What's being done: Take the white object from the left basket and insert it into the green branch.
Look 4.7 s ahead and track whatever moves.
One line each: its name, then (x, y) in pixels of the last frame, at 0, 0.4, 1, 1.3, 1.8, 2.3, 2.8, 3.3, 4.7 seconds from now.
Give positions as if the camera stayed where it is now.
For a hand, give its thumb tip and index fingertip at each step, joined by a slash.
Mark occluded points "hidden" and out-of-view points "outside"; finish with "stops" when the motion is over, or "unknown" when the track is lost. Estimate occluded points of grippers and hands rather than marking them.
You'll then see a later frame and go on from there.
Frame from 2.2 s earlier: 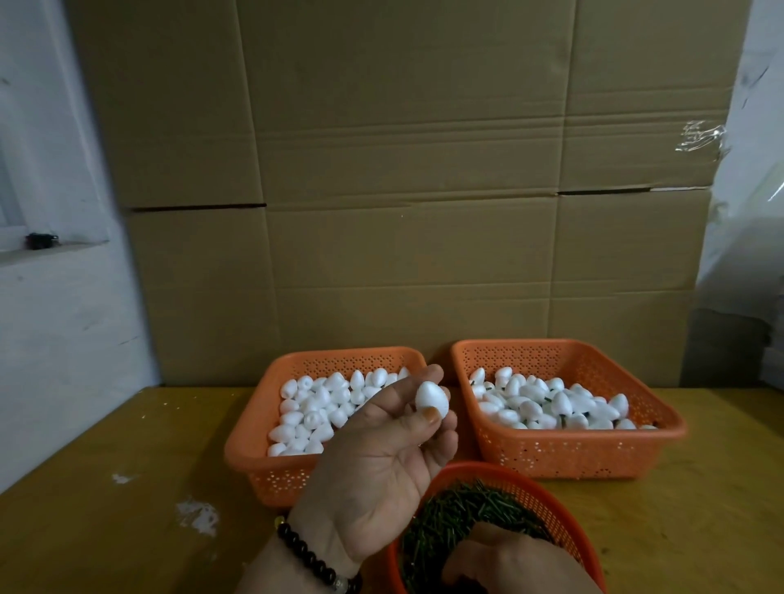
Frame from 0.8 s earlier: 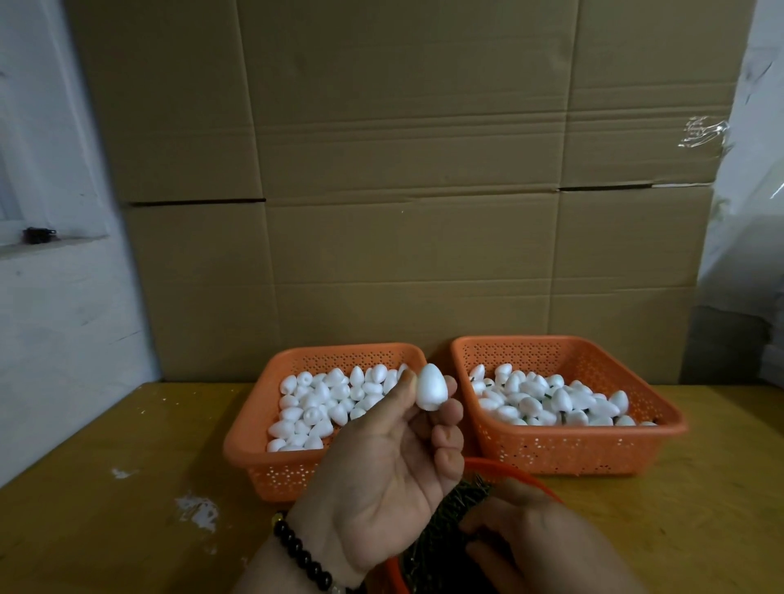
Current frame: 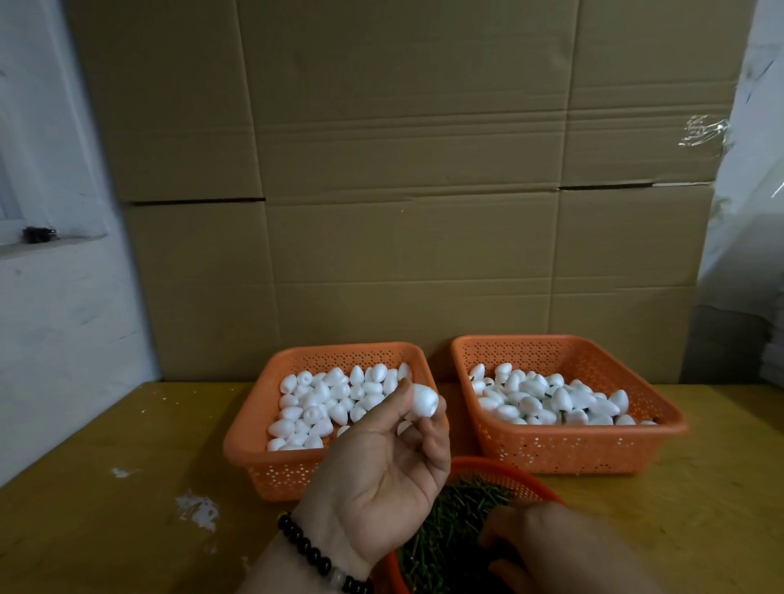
white foam bud: (421, 400) (416, 401) (426, 420) (436, 419) (454, 425) (458, 428) (468, 436) (476, 443) (475, 442)
short green stem: hidden hidden (496, 469) (515, 473) (488, 451) (496, 441) (493, 453) (499, 459) (498, 458)
left hand: (422, 385)/(448, 385) (414, 373)/(445, 375) (427, 394)/(443, 399) (437, 402)/(448, 399) (461, 434)/(476, 422) (468, 434)/(479, 429) (481, 447)/(484, 435) (495, 461)/(489, 435) (494, 462)/(492, 438)
right hand: (473, 550)/(462, 521) (468, 552)/(486, 546) (506, 465)/(520, 470) (512, 456)/(504, 458) (505, 485)/(497, 458) (500, 472)/(509, 462) (500, 477)/(496, 459) (499, 480)/(497, 463) (495, 486)/(494, 472)

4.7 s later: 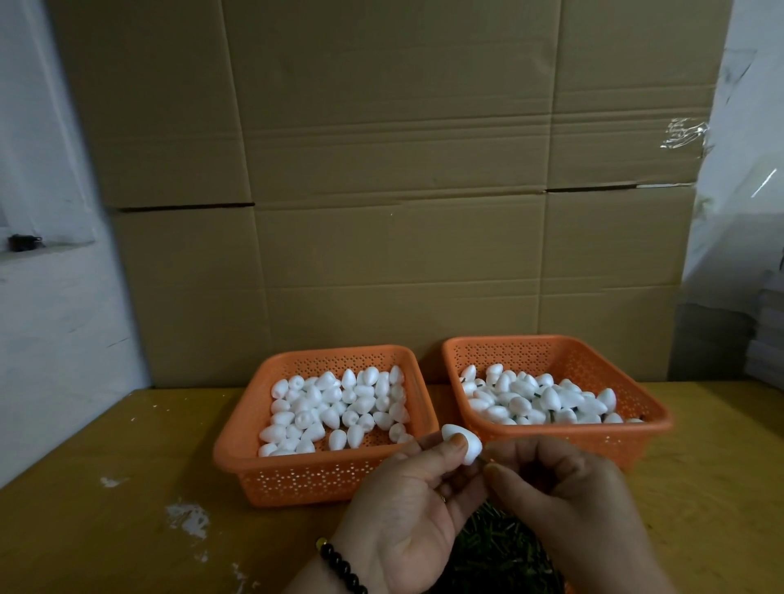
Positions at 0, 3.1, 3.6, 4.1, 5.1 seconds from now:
white foam bud: hidden hidden (379, 387) (392, 396) (427, 424)
left hand: (481, 462)/(480, 439) (355, 442)/(362, 436) (384, 392)/(382, 384) unknown

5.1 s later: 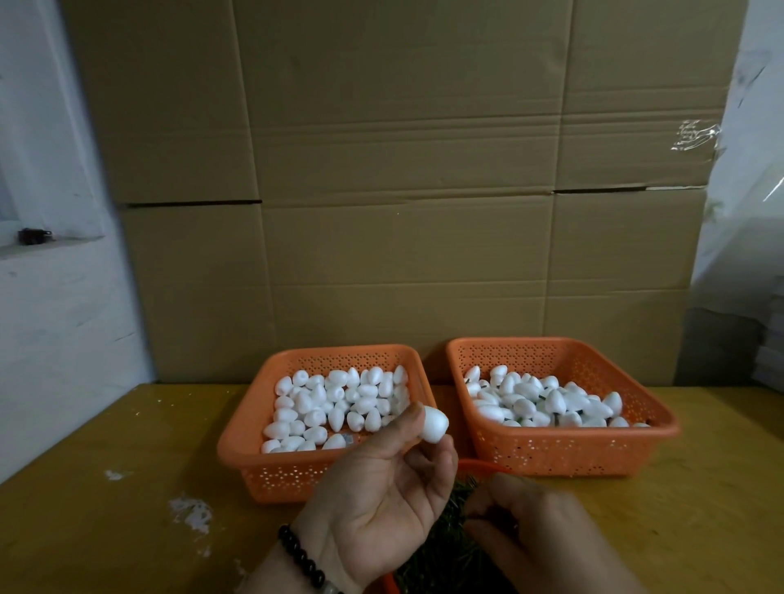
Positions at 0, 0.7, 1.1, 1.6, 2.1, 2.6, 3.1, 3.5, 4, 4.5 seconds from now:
white foam bud: (432, 424) (442, 443) (456, 448) (458, 441) (459, 448) (462, 456) (465, 447) (464, 438) (446, 438) (446, 440)
short green stem: hidden (489, 452) (491, 446) (498, 438) stops
left hand: (435, 418)/(452, 407) (449, 441)/(460, 412) (469, 469)/(476, 430) (470, 470)/(470, 426) (465, 475)/(463, 430) (470, 476)/(475, 442) (483, 471)/(477, 424) (466, 434)/(472, 419) (453, 441)/(464, 429) (458, 440)/(475, 435)
right hand: (459, 531)/(473, 537) (503, 473)/(491, 457) (499, 478)/(491, 451) (507, 466)/(496, 448) (512, 461)/(502, 444) stops

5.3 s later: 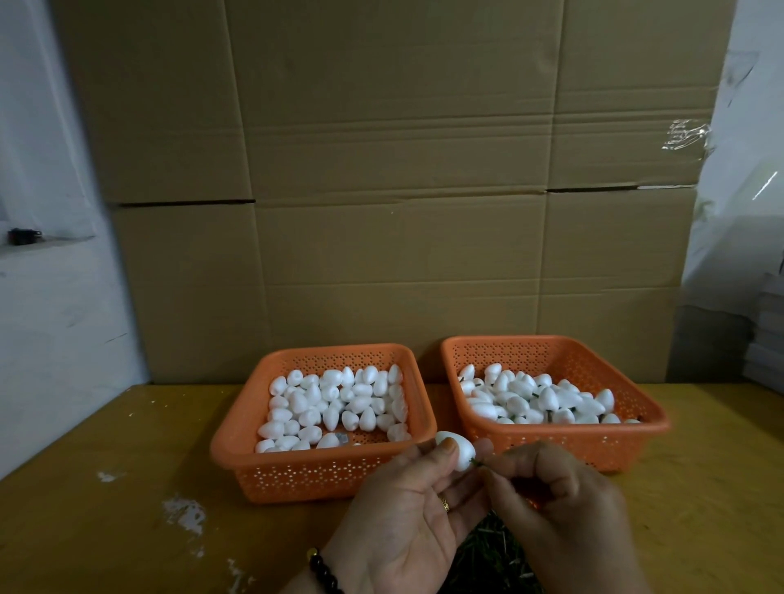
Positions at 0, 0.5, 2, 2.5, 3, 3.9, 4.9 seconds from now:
white foam bud: (457, 451) (461, 454) (460, 457) (460, 458) (456, 454) (488, 382) hidden
left hand: (468, 452)/(474, 434) (479, 458)/(482, 436) (475, 464)/(480, 438) (474, 460)/(479, 440) (467, 459)/(472, 438) (496, 385)/(474, 369) (360, 397)/(356, 392)
right hand: (481, 484)/(487, 474) (480, 486)/(482, 478) (475, 488)/(478, 481) (478, 490)/(479, 482) (472, 502)/(478, 475) (426, 560)/(411, 543) (418, 573)/(401, 547)

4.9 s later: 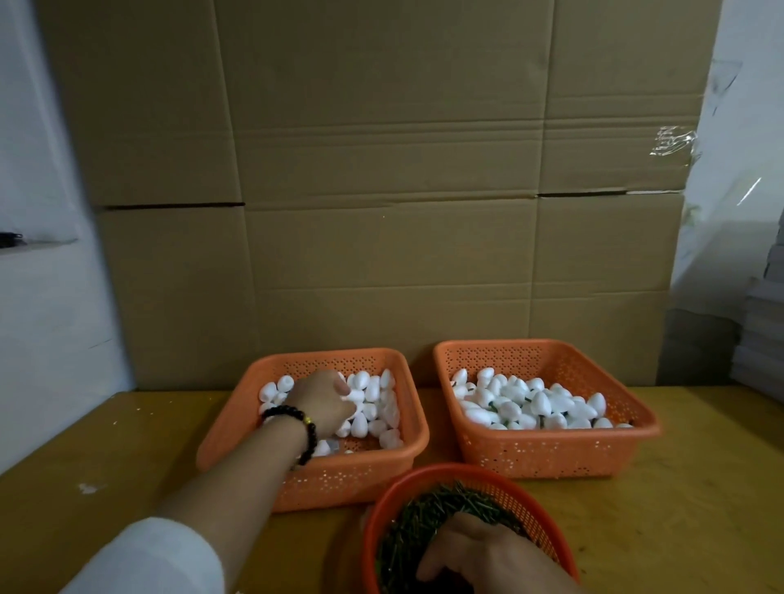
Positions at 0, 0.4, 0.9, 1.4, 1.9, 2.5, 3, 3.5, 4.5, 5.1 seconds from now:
white foam bud: hidden hidden hidden hidden (402, 400) (414, 426) (401, 405) (387, 403) (393, 407) (402, 406)
left hand: (351, 403)/(348, 398) (332, 444)/(325, 441) (340, 450)/(361, 425) (349, 445)/(347, 453) (399, 406)/(414, 375) (425, 458)/(434, 409) (400, 408)/(414, 389) (384, 395)/(418, 389) (398, 403)/(424, 389) (413, 414)/(436, 398)
right hand: (410, 586)/(392, 559) (411, 586)/(394, 552) (413, 580)/(399, 554) (416, 577)/(402, 552) (417, 578)/(403, 555) (415, 586)/(402, 551) (422, 571)/(410, 553) (434, 558)/(420, 535) (437, 553)/(418, 541) (449, 531)/(432, 516)

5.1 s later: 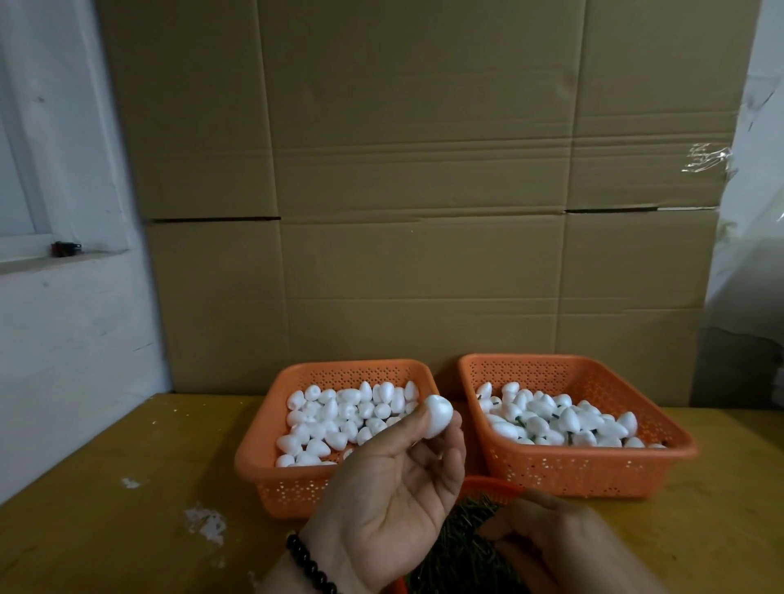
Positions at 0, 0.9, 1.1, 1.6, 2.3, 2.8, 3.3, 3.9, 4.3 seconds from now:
white foam bud: (436, 415) (436, 431) (441, 438) (457, 443) (472, 455) (482, 460) (486, 465) stops
short green stem: hidden hidden (509, 475) (510, 455) (507, 462) (512, 469) (512, 474) stops
left hand: (448, 423)/(467, 410) (453, 450)/(448, 418) (466, 467)/(461, 420) (469, 461)/(482, 433) (490, 478)/(490, 449) (503, 490)/(499, 456) (509, 497)/(504, 460) (508, 495)/(504, 458) (504, 493)/(501, 460)
right hand: (479, 542)/(462, 526) (504, 516)/(505, 504) (511, 499)/(513, 483) (531, 489)/(517, 453) (522, 483)/(522, 472) (509, 482)/(519, 480) (512, 496)/(518, 485) (507, 490)/(516, 484) (504, 489)/(512, 485)

